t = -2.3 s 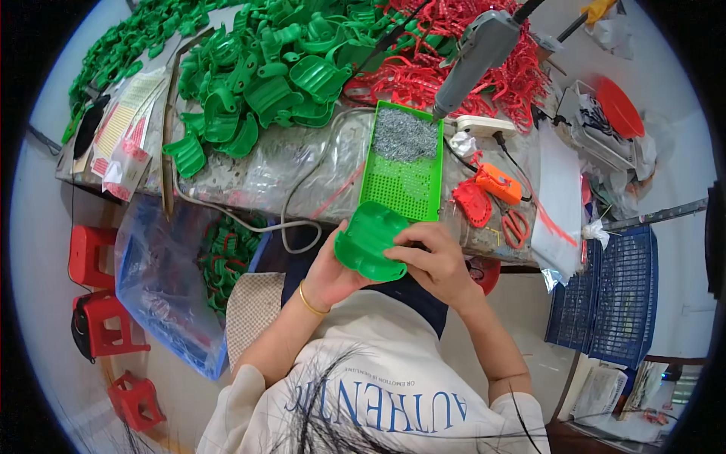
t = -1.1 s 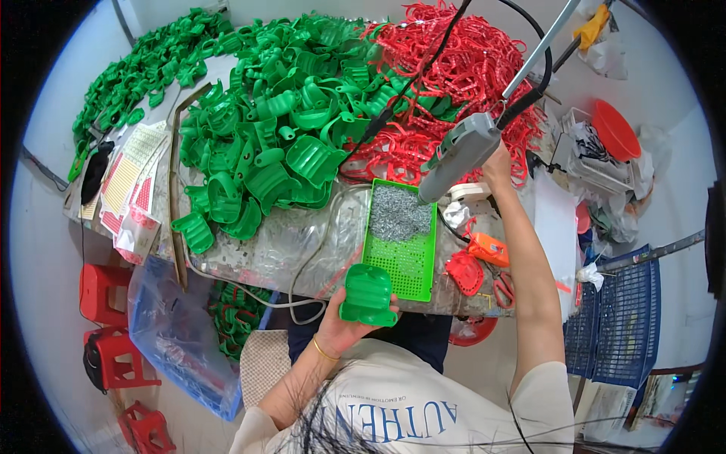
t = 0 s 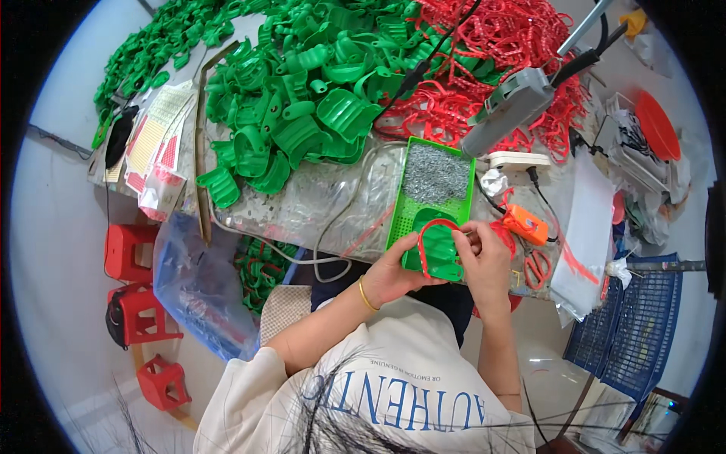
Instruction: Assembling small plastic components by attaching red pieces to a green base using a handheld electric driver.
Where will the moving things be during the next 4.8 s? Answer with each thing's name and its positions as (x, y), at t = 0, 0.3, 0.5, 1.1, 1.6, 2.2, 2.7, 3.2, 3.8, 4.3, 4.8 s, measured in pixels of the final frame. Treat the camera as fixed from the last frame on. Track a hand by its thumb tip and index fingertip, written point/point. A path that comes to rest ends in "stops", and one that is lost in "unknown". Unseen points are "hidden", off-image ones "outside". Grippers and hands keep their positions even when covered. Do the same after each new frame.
green plastic jaw shell: (436, 245) (426, 241) (424, 243) (417, 243) (419, 247) (425, 249) (426, 251) (410, 278) (417, 293) (413, 293) (409, 293)
red U-shaped teeth strip: (438, 225) (429, 229) (427, 233) (432, 217) (435, 219) (428, 222) (431, 224) (412, 246) (422, 267) (418, 267) (413, 266)
gray electric screwdriver: (508, 110) (508, 110) (508, 110) (508, 110) (508, 110) (508, 110) (508, 110) (508, 110) (519, 199) (504, 228) (492, 223)
left hand: (413, 230)/(442, 232) (406, 235)/(435, 231) (400, 238)/(429, 233) (395, 245)/(418, 226) (402, 252)/(414, 221) (415, 262)/(411, 221) (429, 269)/(416, 223) (390, 266)/(430, 265) (401, 287)/(438, 287) (395, 284)/(431, 285) (390, 284)/(427, 284)
right hand: (458, 237)/(463, 232) (454, 242)/(457, 232) (453, 241)/(457, 235) (443, 239)/(442, 235) (447, 239)/(447, 236) (444, 240)/(447, 238) (446, 244)/(449, 242) (443, 264)/(447, 251) (522, 228)/(495, 190) (470, 215)/(476, 206) (459, 211)/(466, 204)

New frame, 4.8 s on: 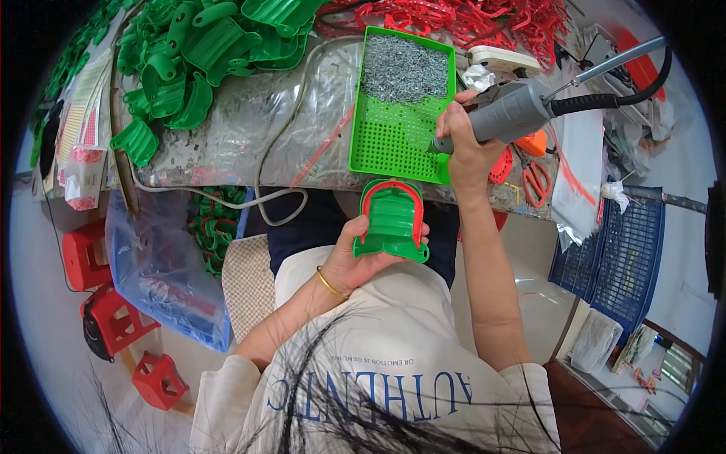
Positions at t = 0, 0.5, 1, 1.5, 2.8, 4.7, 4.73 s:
gray electric screwdriver: (501, 117) (500, 117) (515, 136) (500, 145) (491, 99) (536, 230) (536, 224)
left hand: (364, 213)/(413, 208) (364, 213)/(412, 208) (366, 209)/(410, 206) (365, 217)/(412, 209) (359, 212)/(408, 207) (358, 197)/(404, 193) (361, 197)/(406, 194)
right hand: (450, 106)/(459, 97) (450, 107)/(458, 97) (444, 124)/(447, 106) (428, 134)/(433, 119) (441, 91)/(450, 82) (471, 204)/(476, 183) (475, 202)/(479, 178)

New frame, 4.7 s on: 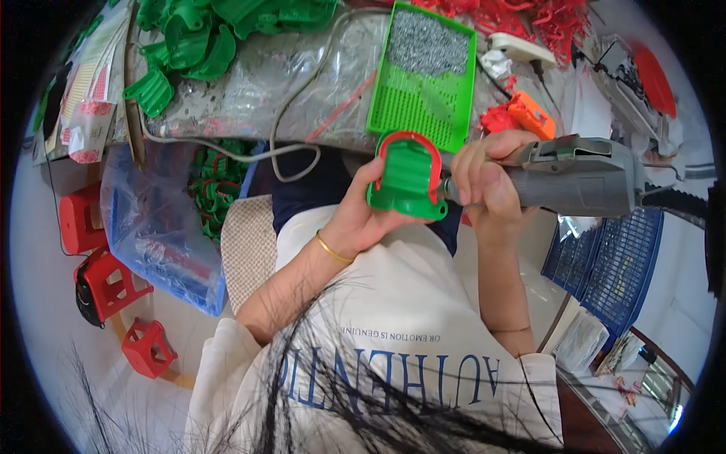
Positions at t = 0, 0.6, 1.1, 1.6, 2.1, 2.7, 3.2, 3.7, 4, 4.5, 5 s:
green plastic jaw shell: (406, 177) (417, 179) (415, 179) (413, 173) (410, 185) (399, 179) (212, 210) hidden hidden hidden hidden
red U-shaped teeth strip: (410, 136) (423, 137) (419, 139) (414, 131) (399, 137) (388, 132) (209, 193) hidden hidden hidden hidden
gray electric screwdriver: (550, 180) (509, 77) (502, 78) (549, 104) (510, 118) (502, 117) (575, 58) (561, 35) (565, 30) (558, 0) (558, 0)
green plastic jaw shell: (150, 93) (150, 93) (150, 93) (150, 93) (150, 93) (150, 93) (150, 93) (150, 93) (162, 89) (139, 85) (275, 71)
left hand: (377, 155)/(420, 159) (393, 150)/(440, 164) (389, 151)/(438, 165) (383, 143)/(433, 149) (384, 145)/(423, 144) (374, 145)/(409, 141) (198, 203)/(214, 195) (159, 97)/(174, 67) (158, 79)/(170, 60) (127, 76)/(138, 55) (251, 55)/(261, 36)
right hand: (494, 158)/(499, 137) (461, 64)/(468, 56) (454, 68)/(461, 59) (488, 80)/(484, 51) (423, 110)/(427, 85) (412, 120)/(420, 87) (522, 33)/(515, 1) (565, 28)/(532, 0) (596, 50)/(567, 19) (482, 2)/outside outside

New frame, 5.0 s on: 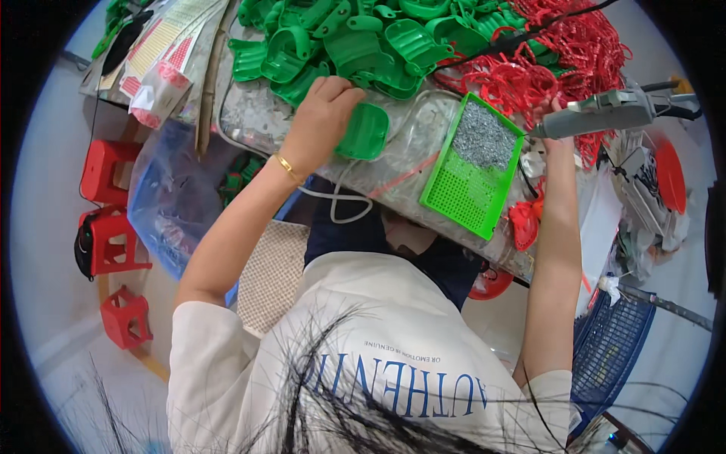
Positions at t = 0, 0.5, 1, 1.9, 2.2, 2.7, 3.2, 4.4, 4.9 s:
green plastic jaw shell: (361, 131) (349, 140) (376, 142) (436, 184) (446, 198) (437, 201) (427, 204) (428, 219) (428, 234)
red U-shaped teeth strip: hidden (580, 165) (551, 199) (443, 158) (448, 175) (439, 190) (448, 183) (434, 184) (436, 200)
left hand: (344, 106)/(359, 94) (342, 130)/(352, 116) (361, 142)/(361, 139) (420, 179)/(427, 166) (428, 193)/(435, 173) (412, 191)/(429, 173) (409, 204)/(426, 171) (412, 220)/(432, 187) (403, 217)/(449, 222)
right hand: (550, 99)/(544, 95) (582, 142)/(577, 131) (566, 240)/(563, 226) (449, 215)/(454, 199) (480, 195)/(483, 184) (469, 207)/(473, 202) (465, 200)/(463, 195) (457, 211)/(462, 190) (454, 230)/(459, 202)

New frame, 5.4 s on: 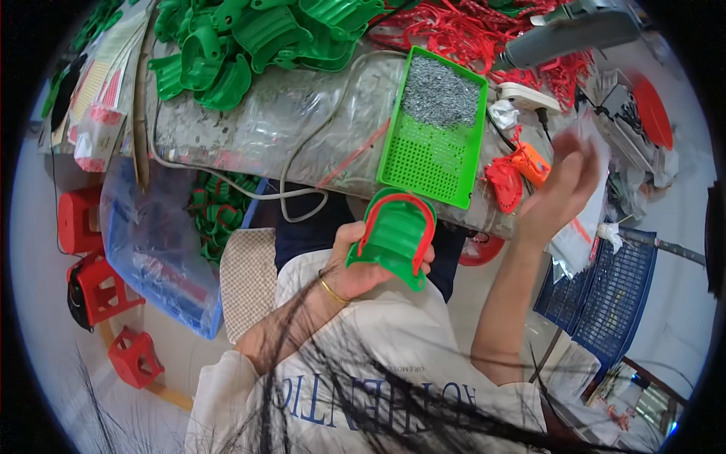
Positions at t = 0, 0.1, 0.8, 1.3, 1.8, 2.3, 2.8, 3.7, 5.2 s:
gray electric screwdriver: (569, 37) (569, 37) (579, 54) (556, 120) (517, 117) (507, 119) (533, 136) (518, 178) (514, 128)
green plastic jaw shell: (395, 237) (404, 247) (410, 238) (409, 234) (402, 232) (400, 230) stops
red U-shaped teeth strip: (402, 197) (414, 210) (420, 202) (415, 199) (410, 197) (407, 196) (405, 194) (407, 196) (401, 195)
left hand: (357, 216)/(420, 220) (371, 224)/(428, 232) (387, 218)/(437, 227) (383, 218)/(431, 221) (376, 211)/(426, 218) (373, 209)/(424, 217) (373, 208)/(423, 216) (375, 212)/(425, 216) (366, 210)/(417, 217)
right hand: (559, 146)/(569, 128) (586, 103)/(597, 78) (539, 57)/outside (505, 99)/(508, 84) (473, 104)/(479, 92) (462, 105)/(468, 97) (486, 115)/(490, 99) (459, 157)/(463, 138) (465, 113)/(471, 105)

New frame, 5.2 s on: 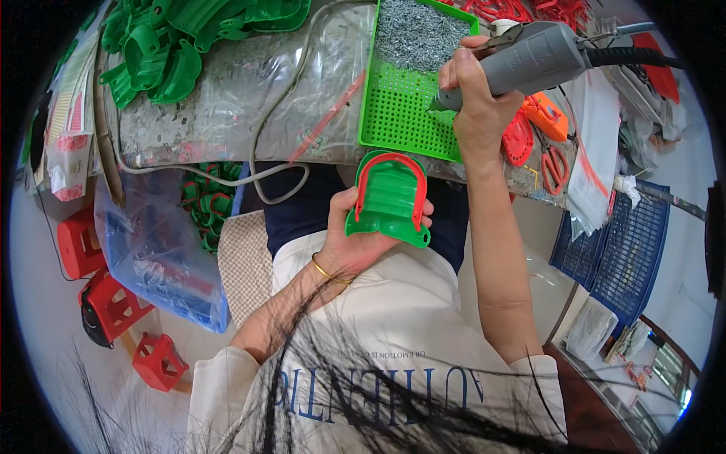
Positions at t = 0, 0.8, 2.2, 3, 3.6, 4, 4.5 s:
gray electric screwdriver: (522, 66) (556, 193) (521, 64) (568, 160) (539, 190) (533, 206) (605, 131)
left hand: (352, 180)/(414, 181) (350, 176)/(412, 171) (346, 177)/(410, 176) (348, 174)/(408, 168) (346, 176)/(402, 166) (346, 176)/(398, 166) (360, 190)/(416, 188)
right hand: (457, 52)/(463, 43) (488, 175)/(479, 137) (460, 49)/(465, 41) (496, 137)/(485, 100) (462, 174)/(457, 142) (453, 183)/(454, 154) (527, 105)/(532, 72)

